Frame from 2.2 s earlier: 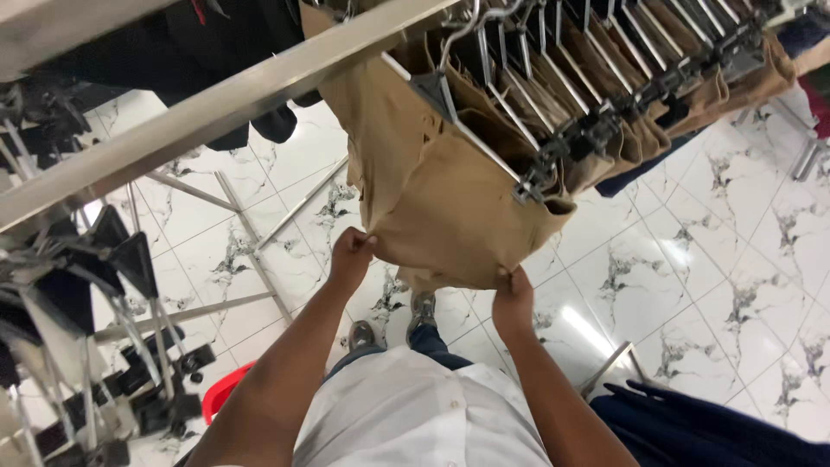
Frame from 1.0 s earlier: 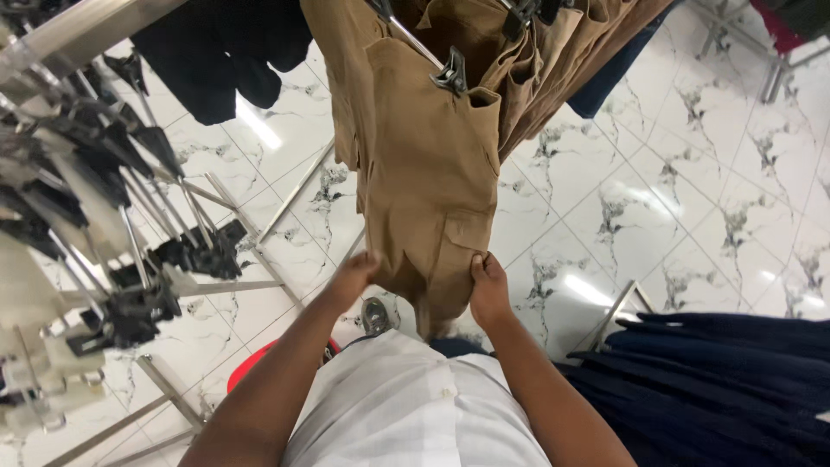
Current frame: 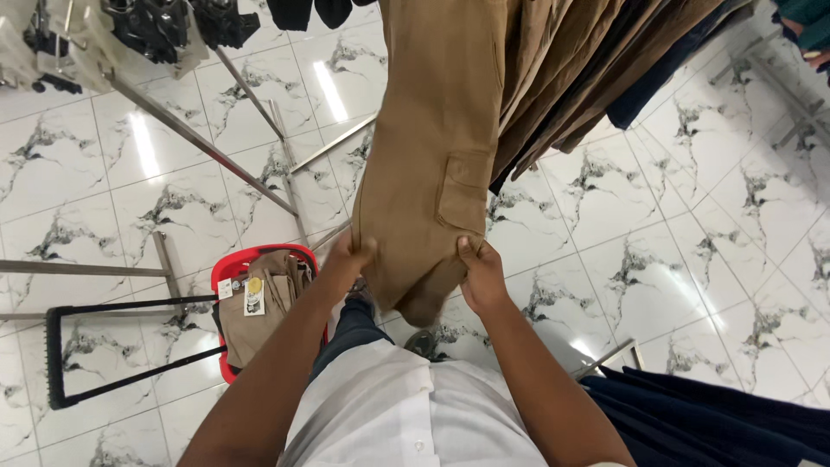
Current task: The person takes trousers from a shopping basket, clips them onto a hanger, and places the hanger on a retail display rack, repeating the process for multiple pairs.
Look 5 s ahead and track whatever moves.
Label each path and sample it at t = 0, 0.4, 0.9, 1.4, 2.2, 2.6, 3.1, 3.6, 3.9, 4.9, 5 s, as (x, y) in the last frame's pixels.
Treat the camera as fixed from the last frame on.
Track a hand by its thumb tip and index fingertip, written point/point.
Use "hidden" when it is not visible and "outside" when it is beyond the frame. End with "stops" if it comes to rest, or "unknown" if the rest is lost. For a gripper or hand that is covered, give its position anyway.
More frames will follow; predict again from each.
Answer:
brown cargo trousers on clip hanger: (431, 149) (429, 150) (452, 157) (424, 150) (394, 136) (404, 134) (364, 126) (357, 141) (403, 120) outside outside
left hand: (379, 239)/(376, 230) (383, 269)/(380, 259) (401, 263)/(402, 258) (403, 300)/(392, 290) (352, 335)/(360, 333) (344, 342)/(352, 339) (344, 341)/(337, 348) (390, 319)/(372, 324) (444, 321)/(439, 319) (357, 103)/(356, 104) (342, 63)/(326, 51)
right hand: (461, 240)/(454, 235) (462, 272)/(456, 269) (471, 265)/(470, 259) (425, 280)/(433, 266) (350, 279)/(357, 264) (378, 132)/(385, 92) (377, 175)/(375, 130) (404, 241)/(431, 221) (406, 203)/(455, 157) outside outside

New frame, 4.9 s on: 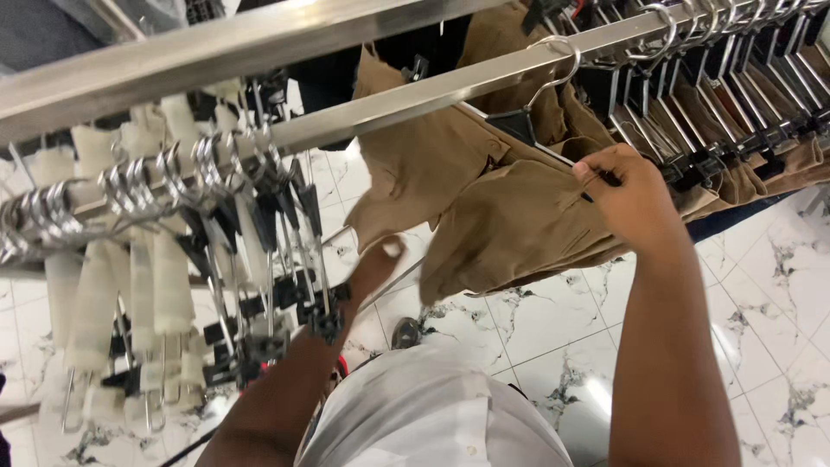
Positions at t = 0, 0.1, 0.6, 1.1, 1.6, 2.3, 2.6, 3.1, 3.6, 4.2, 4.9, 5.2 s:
brown cargo trousers on clip hanger: (486, 201) (493, 194) (505, 189) (498, 194) (485, 193) (469, 198) (470, 231) (462, 289) (452, 342) (452, 358) (454, 367) (443, 360)
left hand: (408, 251)/(405, 246) (390, 206)/(373, 190) (415, 164)/(399, 148) (387, 160)/(388, 157) (409, 250)/(411, 254) (388, 280)/(388, 275) (403, 318)/(406, 310) (439, 411)/(435, 395) (429, 447)/(426, 423) (391, 441)/(395, 422) outside/(430, 456) outside
right hand: (580, 168)/(580, 175) (586, 162)/(583, 171) (593, 156)/(584, 161) (519, 284)/(507, 288) (438, 257)/(441, 248) (475, 282)/(464, 285) (502, 319)/(501, 327) (500, 385)/(501, 390) (467, 444)/(455, 420) (488, 458)/(474, 448) outside outside

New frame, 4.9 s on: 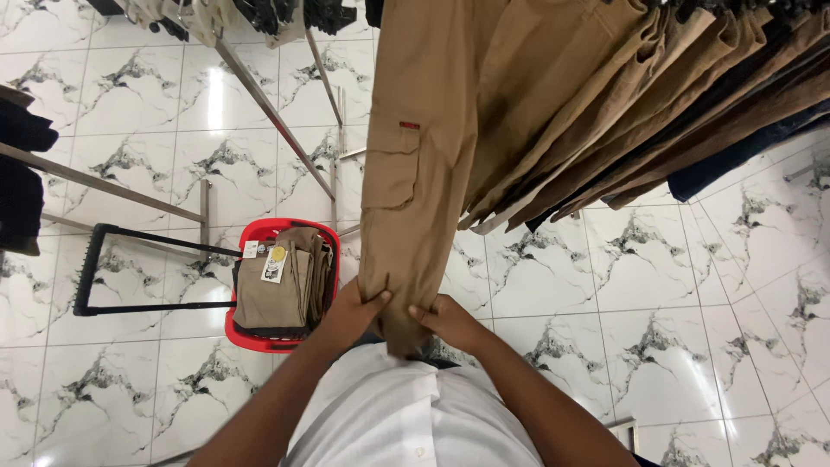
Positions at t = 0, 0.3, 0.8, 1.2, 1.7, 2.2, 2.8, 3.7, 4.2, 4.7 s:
brown cargo trousers on clip hanger: (425, 136) (417, 121) (406, 125) (411, 123) (403, 96) (429, 54) outside (545, 9) (558, 38) (563, 35)
left hand: (390, 290)/(387, 274) (392, 330)/(391, 324) (379, 326)/(379, 328) (363, 356)/(362, 353) (354, 324)/(355, 323) (335, 270)/(335, 271) (375, 148)/(385, 138) outside outside outside
right hand: (413, 310)/(405, 310) (388, 288)/(390, 298) (373, 191)/(364, 175) (420, 82)/(428, 64) (395, 265)/(379, 258) (395, 282)/(390, 278) (559, 96)/(547, 80) outside (619, 27)/outside (629, 25)/outside

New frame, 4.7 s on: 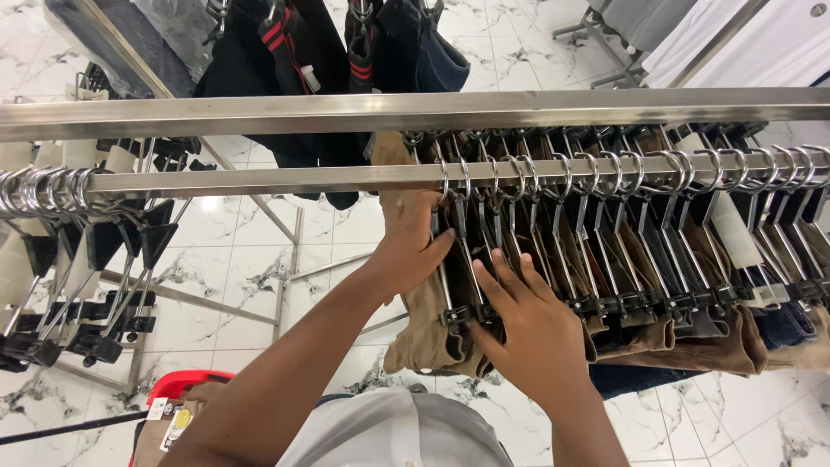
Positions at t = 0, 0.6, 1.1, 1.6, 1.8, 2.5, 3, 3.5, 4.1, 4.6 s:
brown cargo trousers on clip hanger: (425, 296) (427, 298) (424, 294) (403, 263) stops
metal hanger with black clips: hidden hidden hidden hidden hidden (201, 216) (215, 221) (219, 220) (317, 274) (356, 334)
left hand: (452, 232)/(446, 207) (452, 224)/(451, 194) (453, 223)/(453, 193) (387, 292)/(388, 245) (255, 296)/(269, 289) (162, 293)/(182, 253) (172, 280)/(198, 270) (177, 286)/(194, 273) (127, 298)/(168, 283) (76, 441)/(82, 433)
right hand: (471, 320)/(475, 264) (482, 309)/(482, 262) (481, 292)/(480, 248) (495, 284)/(493, 245) (509, 278)/(509, 253) (155, 320)/(180, 297) (174, 306)/(184, 300) (196, 288)/(183, 284) (313, 337)/(313, 334) (380, 351)/(379, 360)

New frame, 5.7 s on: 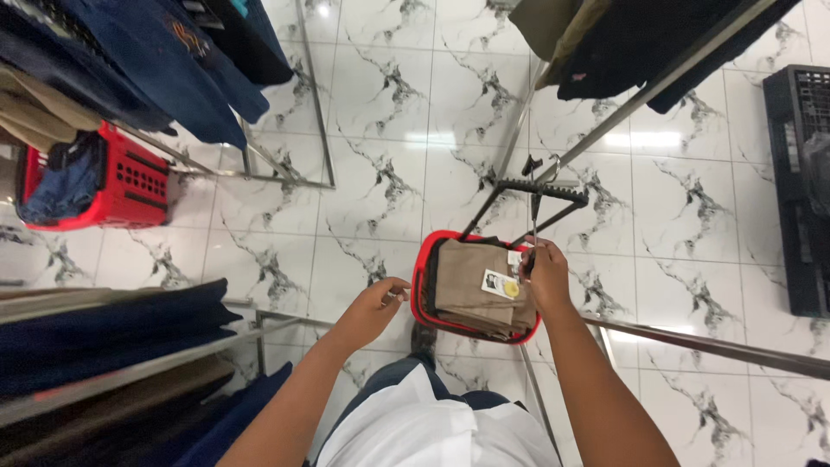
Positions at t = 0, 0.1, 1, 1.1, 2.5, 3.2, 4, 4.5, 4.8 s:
metal hanger with black clips: (534, 214) (533, 209) (515, 195) stops
beige trousers with tags: (473, 283) (473, 283) (477, 275) (474, 279) (497, 371) (479, 436) (361, 462) (345, 452) (401, 415)
left hand: (398, 296)/(410, 287) (394, 288)/(407, 280) (481, 302)/(481, 307) (489, 304)/(488, 308) (453, 399)/(476, 392) outside outside outside outside
right hand: (540, 247)/(525, 241) (536, 243)/(522, 237) (549, 373)/(539, 370) (551, 382)/(541, 379) (615, 420)/(640, 375) (674, 463)/(709, 466) outside outside outside/(481, 441)

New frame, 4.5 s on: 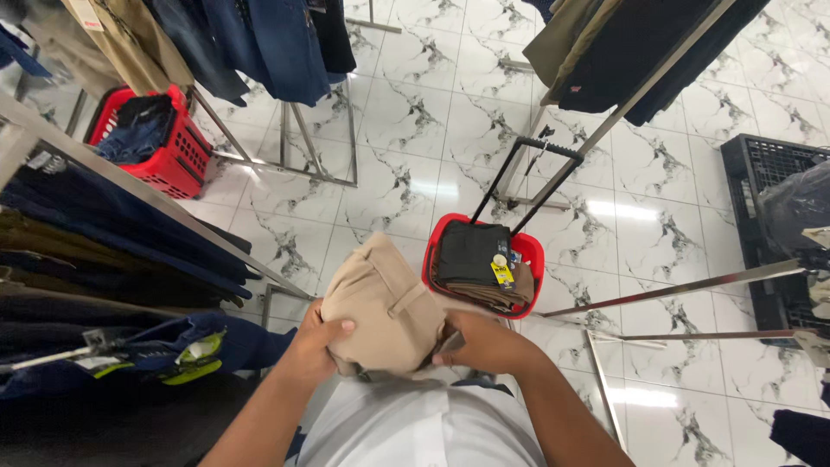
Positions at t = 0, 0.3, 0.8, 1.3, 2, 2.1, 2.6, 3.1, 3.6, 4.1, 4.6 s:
beige trousers with tags: (383, 311) (436, 289) (472, 320) (496, 314) (489, 322) (483, 328) (456, 332) (481, 350) (482, 339) (440, 189) (450, 335)
left hand: (354, 327)/(365, 309) (420, 322)/(405, 330) (536, 384)/(528, 369) (479, 336)/(476, 289) (463, 338)/(469, 321) (456, 339)/(463, 329) (445, 336)/(447, 311) (445, 379)/(438, 363) (389, 341)/(392, 346) (376, 293)/(370, 281) (357, 340)/(367, 331)
right hand: (436, 360)/(430, 335) (493, 293)/(501, 270) (512, 312)/(500, 308) (545, 306)/(534, 312) (558, 308)/(547, 309) (540, 329)/(528, 307) (528, 321)/(512, 317) (561, 310)/(561, 312) (578, 337)/(572, 338) (578, 219)/(554, 204) (534, 307)/(527, 313)

